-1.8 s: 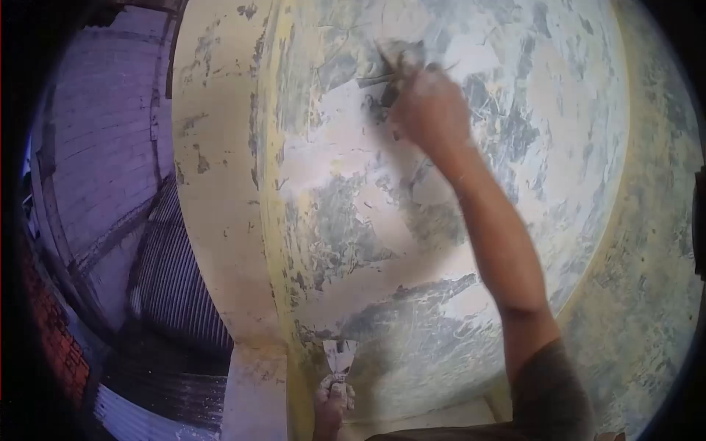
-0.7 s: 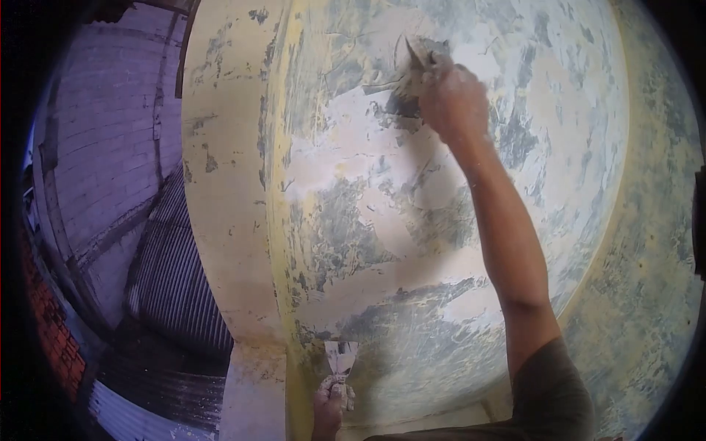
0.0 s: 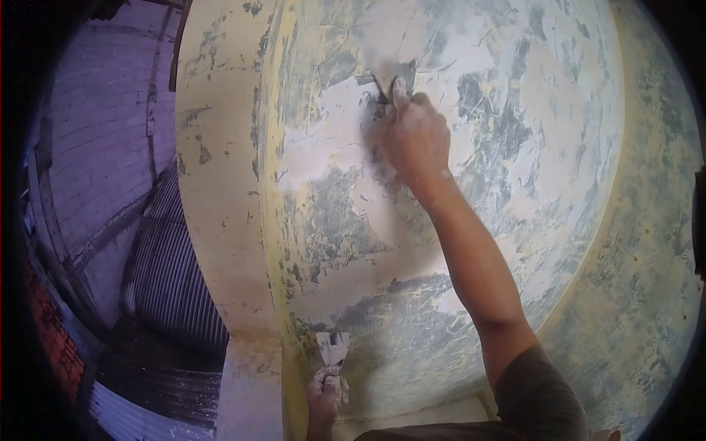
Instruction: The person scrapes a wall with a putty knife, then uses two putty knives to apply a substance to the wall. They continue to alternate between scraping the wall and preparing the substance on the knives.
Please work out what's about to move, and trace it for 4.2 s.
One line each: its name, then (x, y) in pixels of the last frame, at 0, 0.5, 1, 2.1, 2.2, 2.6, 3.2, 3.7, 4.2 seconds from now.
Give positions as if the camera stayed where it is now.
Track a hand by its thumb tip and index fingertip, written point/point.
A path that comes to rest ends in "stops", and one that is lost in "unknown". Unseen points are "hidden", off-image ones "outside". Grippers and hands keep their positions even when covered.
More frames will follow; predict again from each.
putty knife with pale handle: (395, 90) (403, 69) (404, 42) (403, 52) (392, 85) (424, 50) (440, 87) (385, 106) (384, 98)
right hand: (401, 110)/(402, 98) (398, 86)/(405, 82) (401, 49)/(409, 51) (399, 59)/(407, 62) (391, 105)/(397, 96) (437, 70)/(425, 47) (464, 100)/(442, 83) (391, 131)/(389, 126) (389, 127)/(393, 109)

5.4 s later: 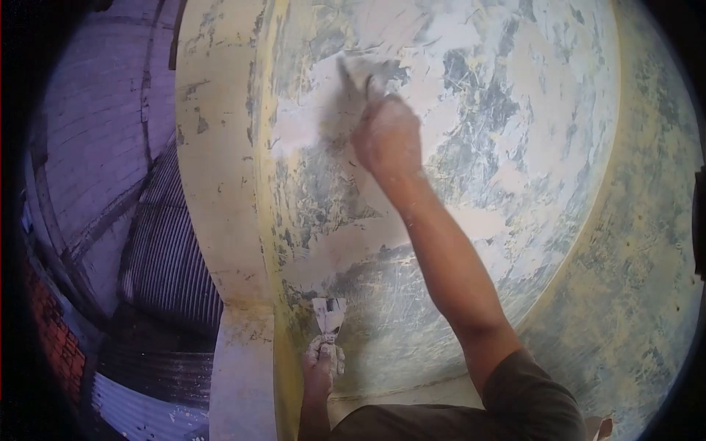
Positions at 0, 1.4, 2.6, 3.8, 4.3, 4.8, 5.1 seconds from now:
plaster-covered putty knife: (329, 329) (331, 331) (439, 335) (455, 358) (450, 370) (456, 349) (466, 348)
putty knife with pale handle: (367, 90) (387, 72) (475, 312) (495, 357) (493, 367) (496, 334) (474, 347)
left hand: (327, 343)/(332, 338) (330, 345)/(335, 341) (440, 347)/(438, 341) (453, 370)/(453, 358) (444, 376)/(451, 367) (461, 358)/(460, 355) (469, 358)/(469, 356)
right hand: (374, 102)/(376, 97) (384, 94)/(392, 74) (480, 324)/(478, 308) (500, 352)/(489, 356) (498, 362)/(485, 367) (499, 346)/(494, 338) (480, 357)/(478, 347)

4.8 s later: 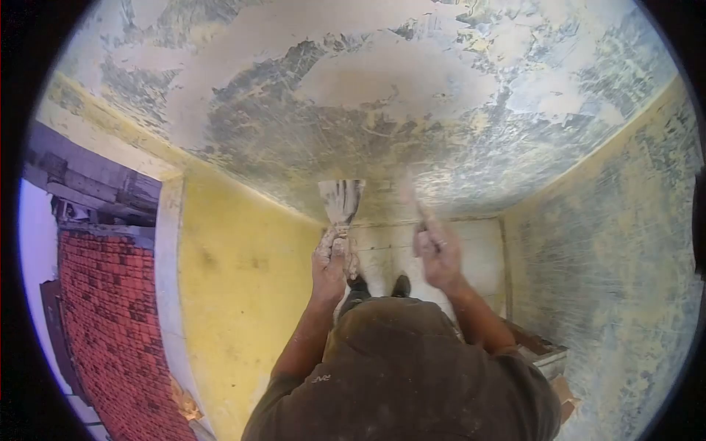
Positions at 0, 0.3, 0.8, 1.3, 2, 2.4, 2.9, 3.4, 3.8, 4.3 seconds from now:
plaster-covered putty knife: (340, 219) (364, 219) (364, 228) (336, 247) (365, 223) (363, 222) (371, 233) (339, 229) (300, 202) (270, 193)
putty knife with pale handle: (420, 212) (397, 215) (402, 257) (391, 271) (405, 224) (426, 240) (401, 239) (395, 220) (121, 51) hidden
left hand: (337, 237)/(350, 229) (360, 238)/(371, 232) (357, 247)/(360, 229) (320, 253)/(332, 242) (362, 242)/(369, 235) (363, 243)/(364, 236) (374, 249)/(372, 234) (341, 255)/(338, 247) (301, 223)/(308, 214) (269, 221)/(271, 199)
right hand: (419, 236)/(415, 217) (410, 235)/(399, 219) (415, 251)/(402, 249) (403, 266)/(385, 262) (416, 244)/(408, 229) (436, 243)/(422, 237) (414, 246)/(415, 252) (408, 218)/(398, 221) (117, 88)/(131, 55) unknown

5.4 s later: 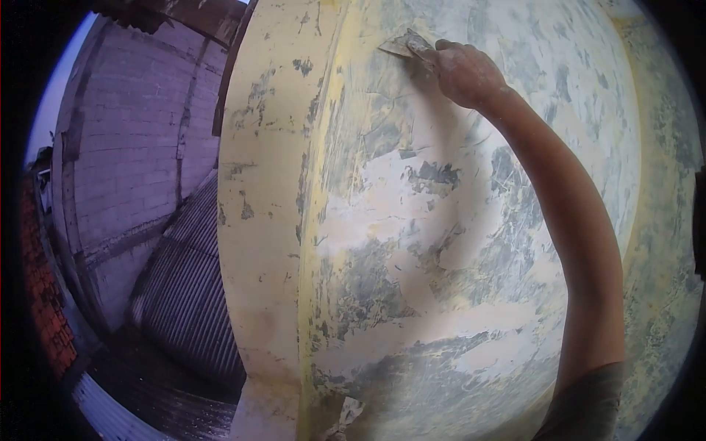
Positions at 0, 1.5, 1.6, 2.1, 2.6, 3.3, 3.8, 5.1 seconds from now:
putty knife with pale handle: (417, 50) (418, 45) (409, 55) (435, 81) (450, 111) (451, 155) (455, 102) (475, 130)
left hand: (345, 428)/(346, 417) (348, 438)/(351, 431) (348, 438)/(347, 427) (342, 439)/(341, 427) (341, 436)/(343, 427) (334, 433)/(340, 424) (340, 436)/(345, 430) (339, 435)/(344, 429)
right hand: (441, 63)/(421, 52) (436, 56)/(422, 39) (424, 66)/(417, 55) (454, 101)/(442, 87) (467, 131)/(456, 118) (458, 178)/(456, 177) (459, 112)/(460, 113) (476, 144)/(482, 155)

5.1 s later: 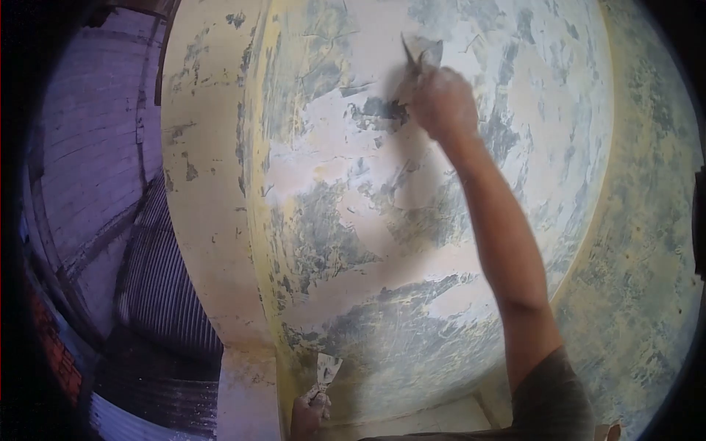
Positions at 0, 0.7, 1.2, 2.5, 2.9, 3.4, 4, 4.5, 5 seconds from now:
plaster-covered putty knife: (323, 381) (322, 381) (322, 380) (321, 379) (316, 378) (319, 380) (317, 380) (318, 385) (386, 374)
putty knife with pale handle: (422, 63) (399, 35) (403, 53) (399, 55) (391, 83) (399, 20) (388, 215) (409, 110) (447, 339)
left hand: (322, 396)/(326, 388) (322, 395)/(328, 390) (322, 395)/(326, 386) (319, 394)/(323, 386) (317, 392)/(321, 386) (318, 392)/(323, 387) (316, 391)/(323, 388) (319, 396)/(325, 393) (388, 387)/(387, 380)
right hand: (424, 77)/(432, 88) (407, 50)/(406, 40) (407, 73)/(406, 56) (406, 78)/(405, 72) (393, 109)/(399, 101) (408, 38)/(408, 39) (398, 244)/(391, 208) (419, 132)/(416, 123) (453, 352)/(438, 344)

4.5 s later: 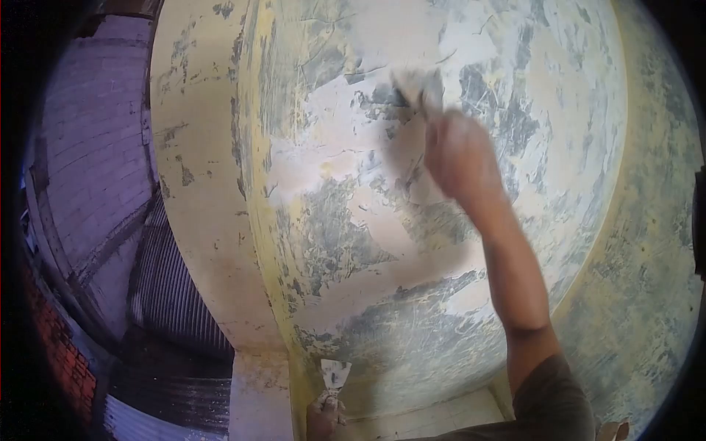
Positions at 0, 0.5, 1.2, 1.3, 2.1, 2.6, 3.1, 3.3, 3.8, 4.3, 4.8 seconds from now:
plaster-covered putty knife: (332, 387) (402, 375) (496, 383) (492, 381) (494, 409) (484, 407) (514, 382) (501, 381) (503, 396) (489, 407) (414, 403)
putty knife with pale handle: (424, 97) (465, 340) (514, 392) (517, 392) (531, 410) (541, 400) (514, 379) (518, 381) (531, 397) (517, 411) (530, 365)
left hand: (333, 398)/(340, 395) (404, 389)/(402, 381) (497, 394)/(496, 392) (495, 392)/(492, 389) (490, 417)/(497, 406) (478, 412)/(482, 406) (514, 393)/(514, 388) (504, 393)/(500, 389) (501, 400)/(500, 392) (473, 414)/(484, 406) (413, 420)/(411, 416)
right hand: (436, 121)/(431, 111) (471, 354)/(455, 345) (515, 401)/(513, 390) (523, 396)/(516, 396) (536, 404)/(523, 410) (549, 395)/(542, 399) (515, 391)/(514, 381) (521, 391)/(519, 383) (539, 390)/(529, 394) (525, 407)/(518, 410) (539, 367)/(528, 373)

